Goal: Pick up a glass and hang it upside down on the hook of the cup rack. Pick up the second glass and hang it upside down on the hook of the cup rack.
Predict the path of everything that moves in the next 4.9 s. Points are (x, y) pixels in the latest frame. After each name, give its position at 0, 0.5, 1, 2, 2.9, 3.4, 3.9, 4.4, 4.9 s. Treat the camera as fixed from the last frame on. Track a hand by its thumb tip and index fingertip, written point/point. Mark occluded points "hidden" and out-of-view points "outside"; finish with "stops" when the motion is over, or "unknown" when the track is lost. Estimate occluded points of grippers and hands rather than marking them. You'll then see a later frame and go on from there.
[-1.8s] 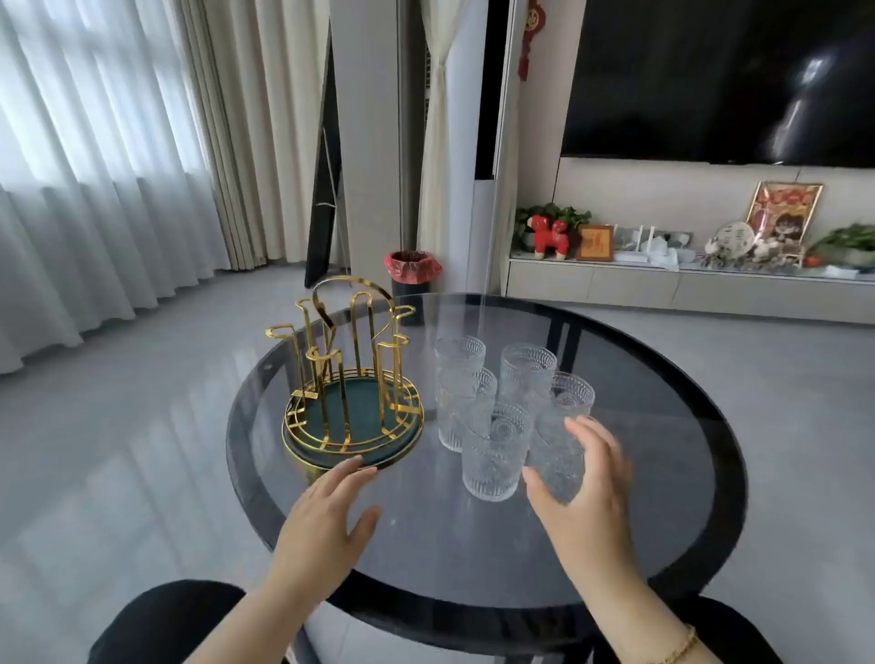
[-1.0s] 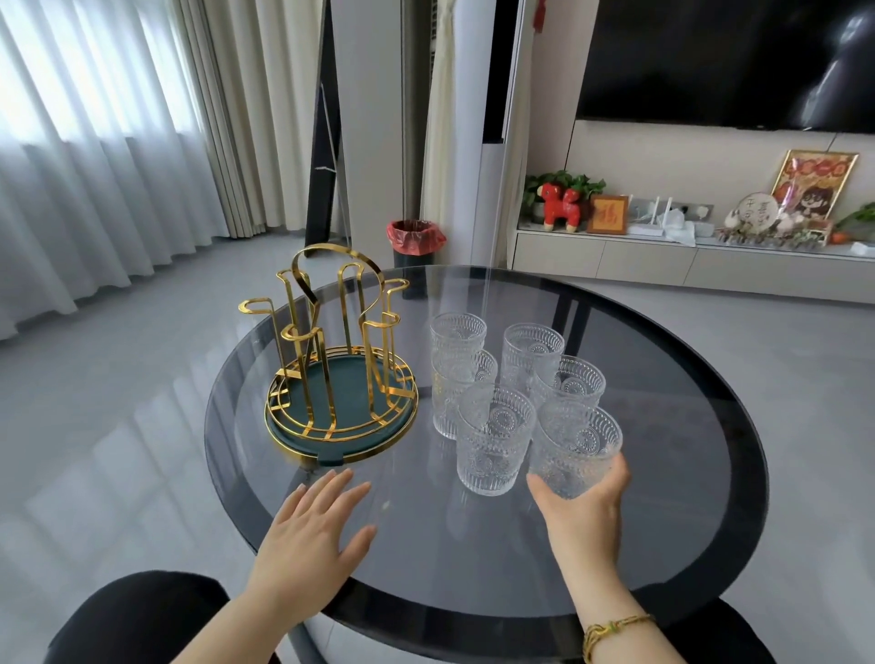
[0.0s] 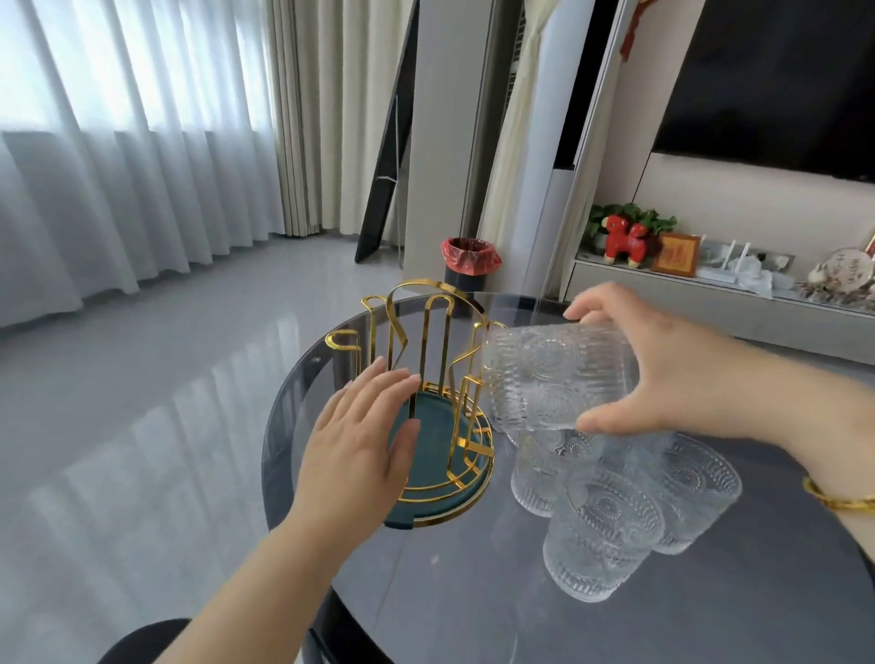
clear ribbed drinking glass: (558, 376) (482, 392) (473, 413) (471, 429) stops
clear ribbed drinking glass: (600, 535) (600, 535) (600, 535) (600, 535) (592, 526) (624, 447) (611, 284) (528, 308) (478, 340)
left hand: (417, 410)/(416, 379) (408, 410)/(413, 381) (420, 420)/(415, 378) (479, 558)/(459, 506) (481, 580)/(471, 519) (478, 438)/(438, 376) (451, 411)/(416, 407) (415, 423)/(395, 407) (400, 399)/(397, 396)
right hand: (571, 435)/(562, 322) (486, 417)/(480, 327) (453, 411)/(467, 350) (577, 569)/(652, 517) (548, 566)/(617, 520) (602, 505)/(670, 433) (601, 297)/(669, 256) (517, 309)/(544, 237) (462, 347)/(472, 288)

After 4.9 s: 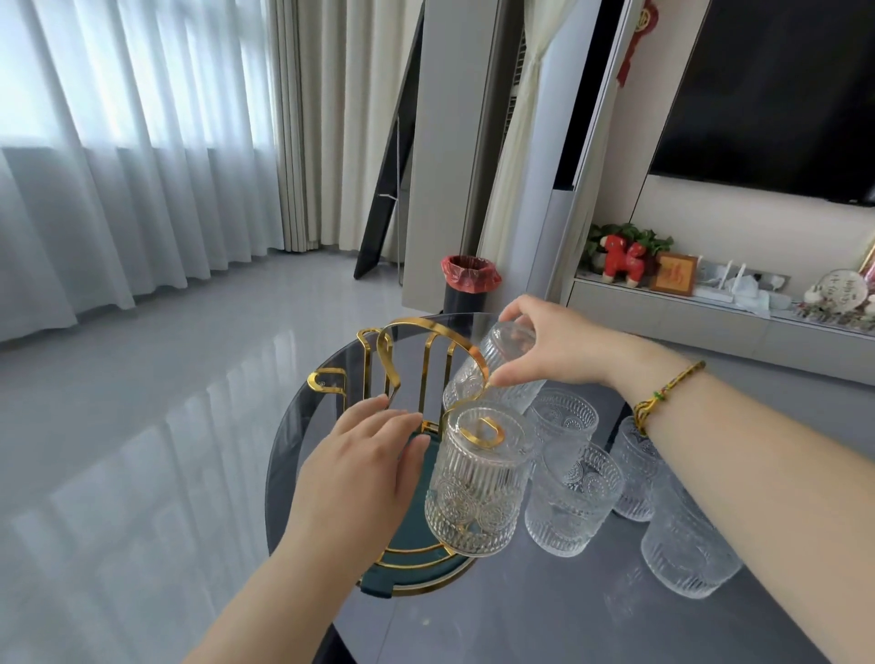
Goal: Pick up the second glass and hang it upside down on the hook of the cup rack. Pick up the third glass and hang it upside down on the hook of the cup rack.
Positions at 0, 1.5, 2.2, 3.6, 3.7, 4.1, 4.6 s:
clear ribbed drinking glass: (690, 545) (690, 545) (694, 523) (516, 283) (497, 283) (447, 313) (432, 365)
left hand: (418, 439)/(415, 435) (549, 557)/(527, 524) (573, 630)/(561, 563) (446, 461)/(405, 438) (438, 464)/(405, 437) (437, 461)/(406, 434) (441, 490)/(411, 437)
right hand: (481, 381)/(489, 318) (682, 510)/(730, 444) (646, 548)/(715, 540) (510, 286)/(553, 238) (487, 278)/(527, 228) (430, 308)/(456, 253) (420, 368)/(432, 309)

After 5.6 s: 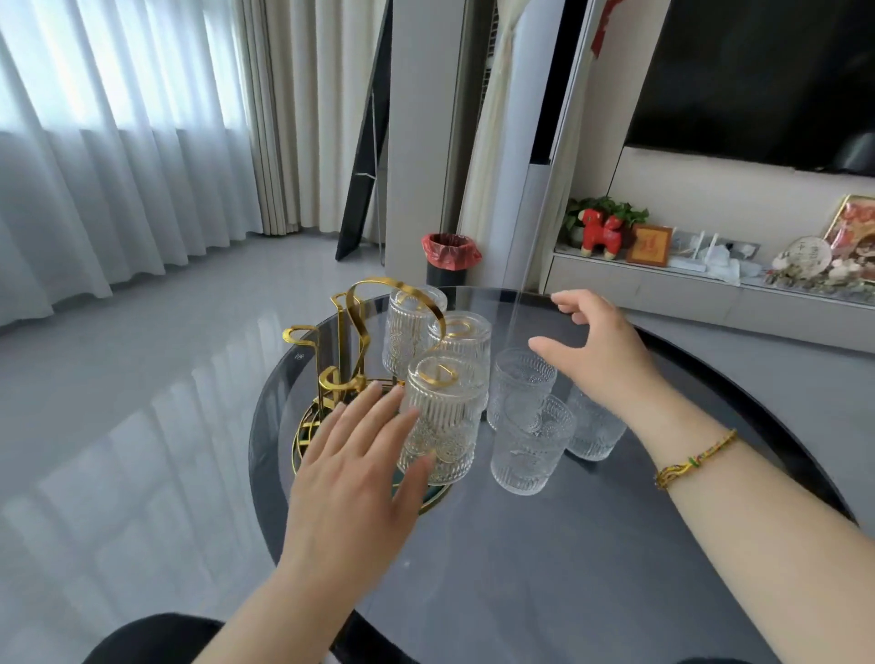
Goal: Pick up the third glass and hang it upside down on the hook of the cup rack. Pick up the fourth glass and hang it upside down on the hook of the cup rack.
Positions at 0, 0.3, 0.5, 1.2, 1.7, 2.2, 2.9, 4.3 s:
clear ribbed drinking glass: (529, 445) (529, 445) (529, 445) (534, 440) (571, 397) (479, 237) (372, 244) (348, 333)
left hand: (435, 438)/(412, 416) (506, 575)/(504, 541) (497, 644)/(495, 583) (506, 562)/(505, 520) (461, 495)/(462, 468) (398, 413)/(375, 401) (370, 399)/(374, 374) (375, 401)/(375, 384)
right hand: (527, 336)/(544, 294) (551, 460)/(585, 413) (517, 494)/(574, 440) (503, 473)/(551, 439) (549, 451)/(582, 394) (471, 286)/(502, 212) (380, 254)/(369, 195) (356, 294)/(353, 263)

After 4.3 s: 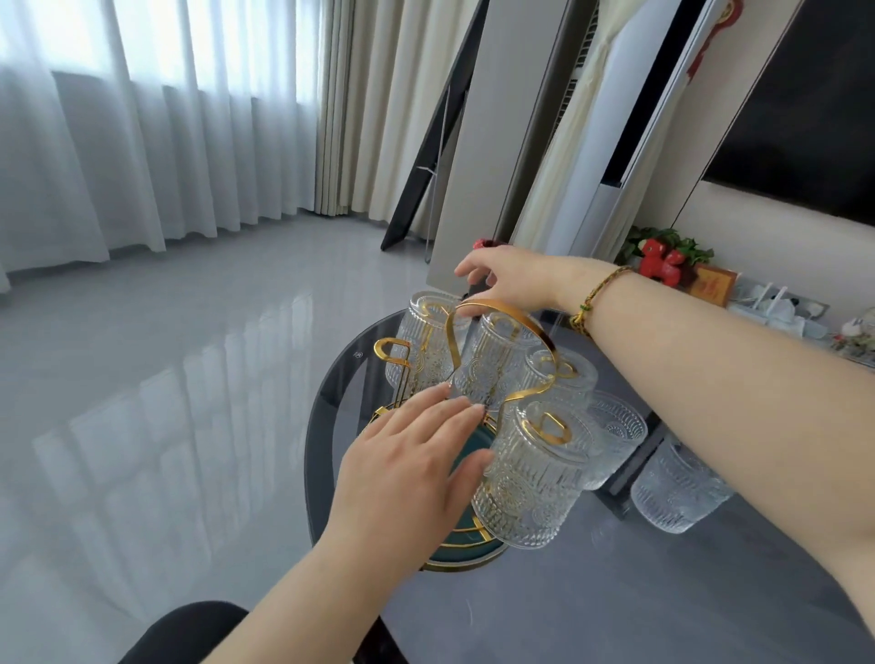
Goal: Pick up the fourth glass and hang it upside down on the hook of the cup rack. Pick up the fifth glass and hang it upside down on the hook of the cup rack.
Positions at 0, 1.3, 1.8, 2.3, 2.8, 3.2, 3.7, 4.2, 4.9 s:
clear ribbed drinking glass: (680, 489) (680, 474) (690, 480) (755, 372) (533, 272) (410, 328) (384, 380) stops
left hand: (488, 446)/(475, 419) (587, 608)/(576, 545) (588, 604)/(577, 547) (460, 593)/(467, 582) (431, 551)/(404, 492) (412, 542)/(400, 473) (407, 548)/(400, 475) (405, 549)/(399, 477) (504, 614)/(475, 618)
right hand: (453, 309)/(449, 272) (640, 496)/(710, 487) (663, 512)/(710, 489) (740, 436)/(814, 368) (567, 305)/(578, 214) (406, 339)/(412, 242) (374, 389)/(367, 305) (374, 387)/(366, 306) (650, 449)/(657, 400)

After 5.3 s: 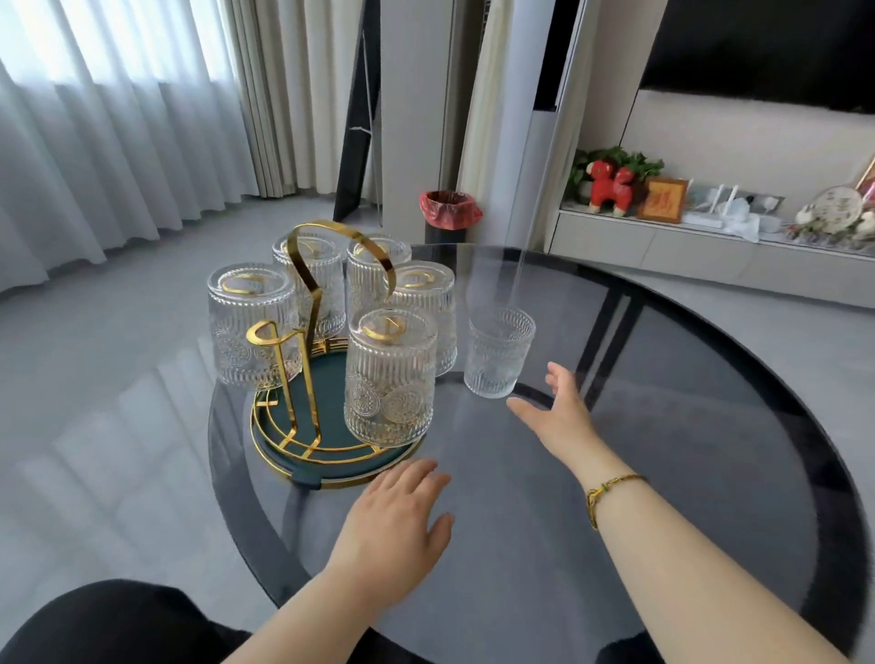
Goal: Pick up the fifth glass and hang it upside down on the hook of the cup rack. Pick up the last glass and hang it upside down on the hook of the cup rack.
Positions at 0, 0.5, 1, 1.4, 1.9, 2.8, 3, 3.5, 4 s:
clear ribbed drinking glass: (496, 350) (497, 348) (501, 352) (576, 326) (337, 271) (254, 373) (254, 381) (250, 381) (258, 382)
left hand: (463, 506)/(462, 457) (451, 526)/(445, 499) (454, 494)/(451, 452) (425, 515)/(432, 489) (277, 458)/(262, 405) (268, 450)/(248, 396) (268, 450)/(250, 395) (269, 450)/(255, 398) (268, 456)/(254, 406)
right hand: (503, 397)/(542, 361) (468, 378)/(531, 337) (472, 379)/(519, 346) (548, 378)/(606, 295) (360, 321)/(400, 182) (249, 387)/(237, 290) (246, 395)/(238, 298) (220, 384)/(235, 270) (225, 361)/(248, 264)

